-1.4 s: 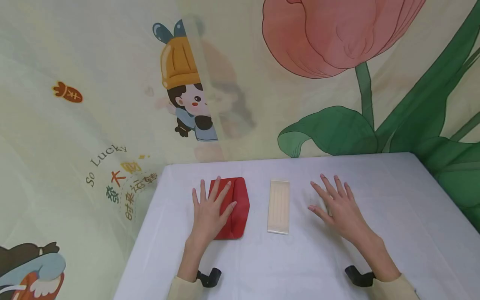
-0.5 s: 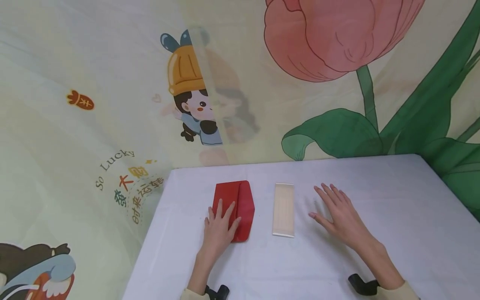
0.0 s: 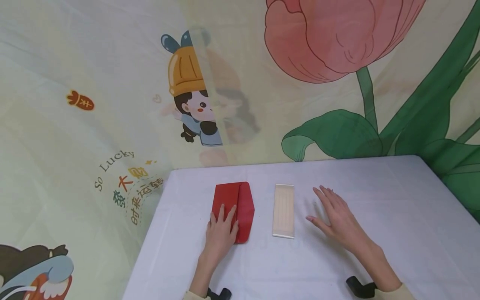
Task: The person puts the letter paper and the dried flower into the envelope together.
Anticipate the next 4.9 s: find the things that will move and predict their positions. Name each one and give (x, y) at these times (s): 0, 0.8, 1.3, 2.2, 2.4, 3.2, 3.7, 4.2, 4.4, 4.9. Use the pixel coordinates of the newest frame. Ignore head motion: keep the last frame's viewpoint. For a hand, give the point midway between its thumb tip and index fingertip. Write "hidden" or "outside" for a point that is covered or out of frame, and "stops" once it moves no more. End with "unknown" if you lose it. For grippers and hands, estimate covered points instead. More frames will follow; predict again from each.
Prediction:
right hand: (310, 205) (297, 211) (285, 215) (269, 223) (262, 224) (245, 230) (242, 233) stops

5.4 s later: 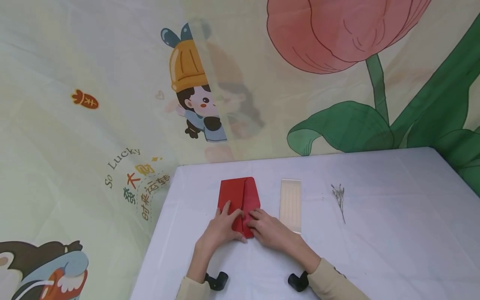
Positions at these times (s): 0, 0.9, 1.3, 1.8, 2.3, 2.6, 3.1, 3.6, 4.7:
right hand: (247, 230) (253, 223) (258, 222) (265, 217) (277, 210) (283, 211) (284, 211) (291, 210) (297, 202)

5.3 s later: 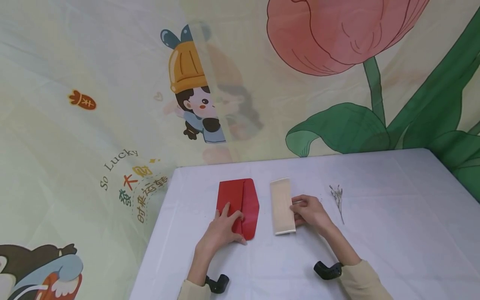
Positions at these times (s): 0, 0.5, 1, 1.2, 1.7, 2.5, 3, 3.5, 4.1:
folded cream letter paper: (283, 207) (274, 207) (265, 208) (261, 208) (255, 208) (248, 209) (244, 209) stops
right hand: (290, 206) (281, 206) (272, 207) (268, 207) (261, 207) (254, 210) (249, 212) (245, 212) (242, 213)

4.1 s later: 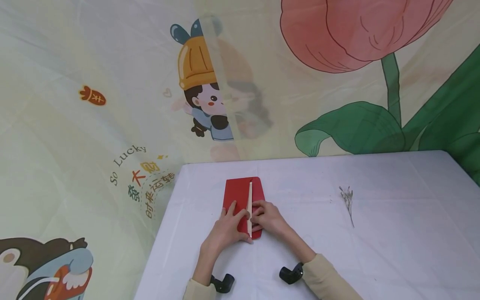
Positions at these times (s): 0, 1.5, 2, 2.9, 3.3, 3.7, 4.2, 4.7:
right hand: (249, 212) (244, 211) (245, 213) (264, 216) (277, 213) (288, 209) (298, 210) (313, 210)

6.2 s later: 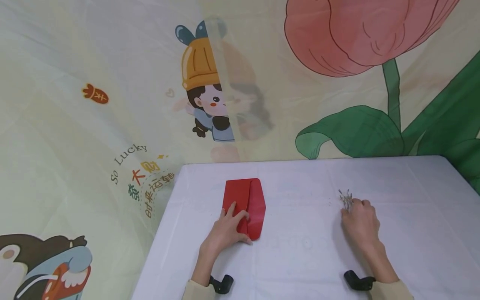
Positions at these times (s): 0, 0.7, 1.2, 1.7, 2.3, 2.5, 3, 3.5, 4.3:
dried flower sprig: (348, 206) (345, 207) (344, 208) (339, 207) (319, 211) (313, 210) (300, 208) (291, 207) (277, 208)
right hand: (350, 209) (349, 209) (348, 210) (343, 210) (321, 210) (314, 209) (301, 206) (291, 205) (277, 207)

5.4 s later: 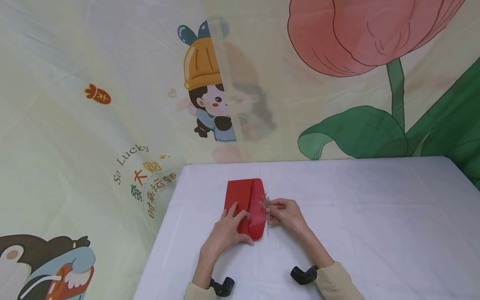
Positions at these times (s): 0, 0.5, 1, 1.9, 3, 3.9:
dried flower sprig: (267, 210) (263, 209) (258, 208) (251, 209) hidden hidden
right hand: (266, 208) (262, 207) (257, 206) (249, 208) (245, 206) (249, 214)

